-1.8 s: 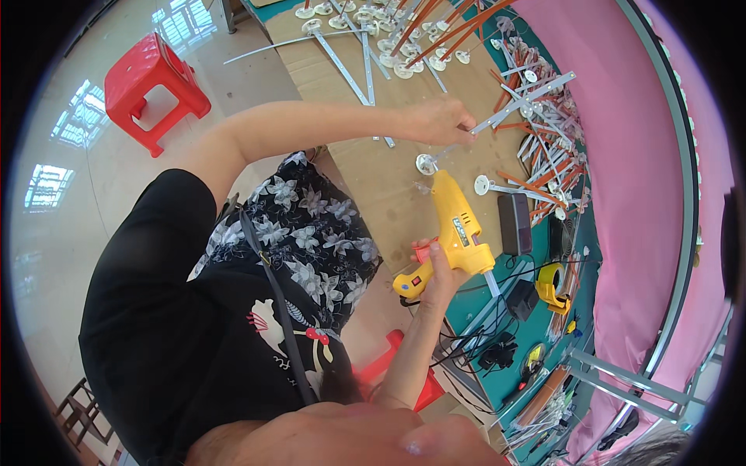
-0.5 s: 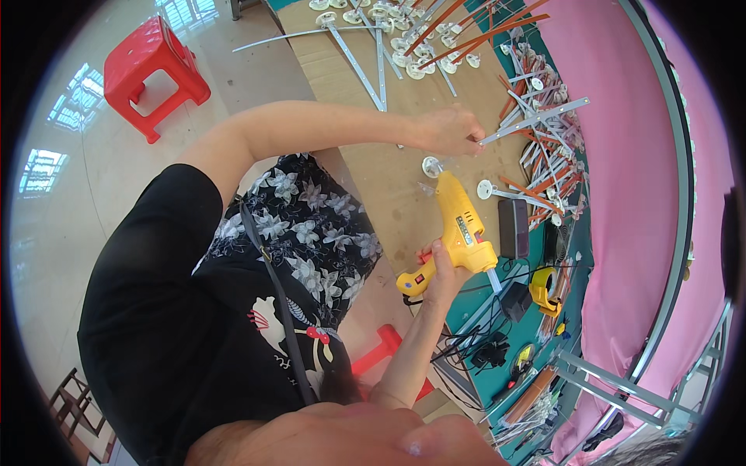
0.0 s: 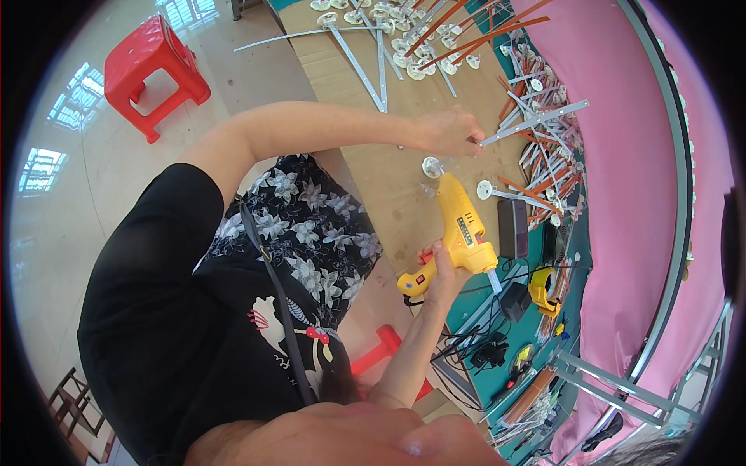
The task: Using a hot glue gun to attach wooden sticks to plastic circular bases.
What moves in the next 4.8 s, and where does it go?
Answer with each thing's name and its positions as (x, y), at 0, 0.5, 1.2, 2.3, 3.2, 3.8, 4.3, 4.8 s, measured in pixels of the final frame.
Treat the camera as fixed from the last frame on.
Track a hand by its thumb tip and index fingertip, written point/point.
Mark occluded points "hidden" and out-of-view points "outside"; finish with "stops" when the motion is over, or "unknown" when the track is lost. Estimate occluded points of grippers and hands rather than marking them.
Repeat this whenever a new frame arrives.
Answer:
yellow hot glue gun: (462, 231) (460, 229) (476, 242) (459, 239) (449, 235) stops
orange and white stick with round base: (513, 129) (513, 130) (512, 127) (496, 122) (497, 130) stops
left hand: (477, 153)/(472, 151) (480, 154)/(478, 152) (478, 152)/(473, 150) (462, 145)/(464, 143) (456, 148)/(464, 148) stops
right hand: (439, 242)/(444, 240) (439, 242)/(444, 239) (461, 256)/(456, 249) (440, 252)/(444, 244) (428, 249)/(435, 243) stops

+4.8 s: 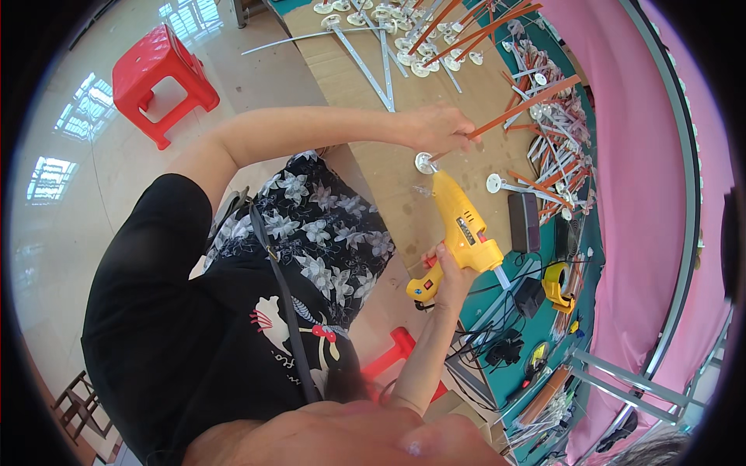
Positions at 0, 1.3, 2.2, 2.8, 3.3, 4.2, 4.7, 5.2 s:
yellow hot glue gun: (462, 230) (476, 232) (475, 233) (475, 233) (473, 242) (466, 231) (466, 230) (483, 246)
orange and white stick with round base: (501, 119) outside outside outside hidden hidden hidden hidden
orange and white stick with round base: (525, 190) (525, 190) (525, 190) (525, 190) (525, 190) (529, 187) (538, 167) (518, 112)
left hand: (463, 140)/(472, 141) outside outside outside (311, 3)/outside (507, 188)/(511, 182) (497, 167)/(500, 161) (470, 144)/(464, 139)
right hand: (441, 245)/(447, 241) (473, 258)/(460, 245) (475, 263)/(460, 249) (475, 262)/(460, 248) (473, 262)/(456, 248) (459, 251)/(444, 238) (460, 253)/(444, 238) (467, 266)/(461, 251)

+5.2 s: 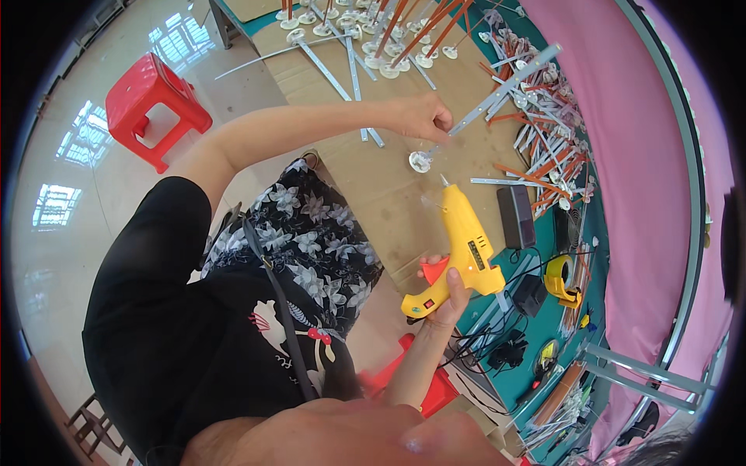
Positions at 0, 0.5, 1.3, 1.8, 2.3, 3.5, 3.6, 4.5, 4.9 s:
yellow hot glue gun: (469, 247) (457, 234) (449, 220) (450, 217) (451, 217) (457, 224) (456, 223) (451, 226) (441, 222)
orange and white stick with round base: (490, 101) (490, 109) (489, 107) (485, 103) (484, 100) (491, 110) (490, 108) (480, 104) (473, 103)
right hand: (452, 269)/(446, 254) (435, 251)/(446, 239) (428, 235)/(439, 224) (429, 232)/(439, 225) (430, 232)/(436, 228) (434, 239)/(442, 233) (434, 239)/(443, 233) (430, 244)/(439, 235) (420, 240)/(426, 233)

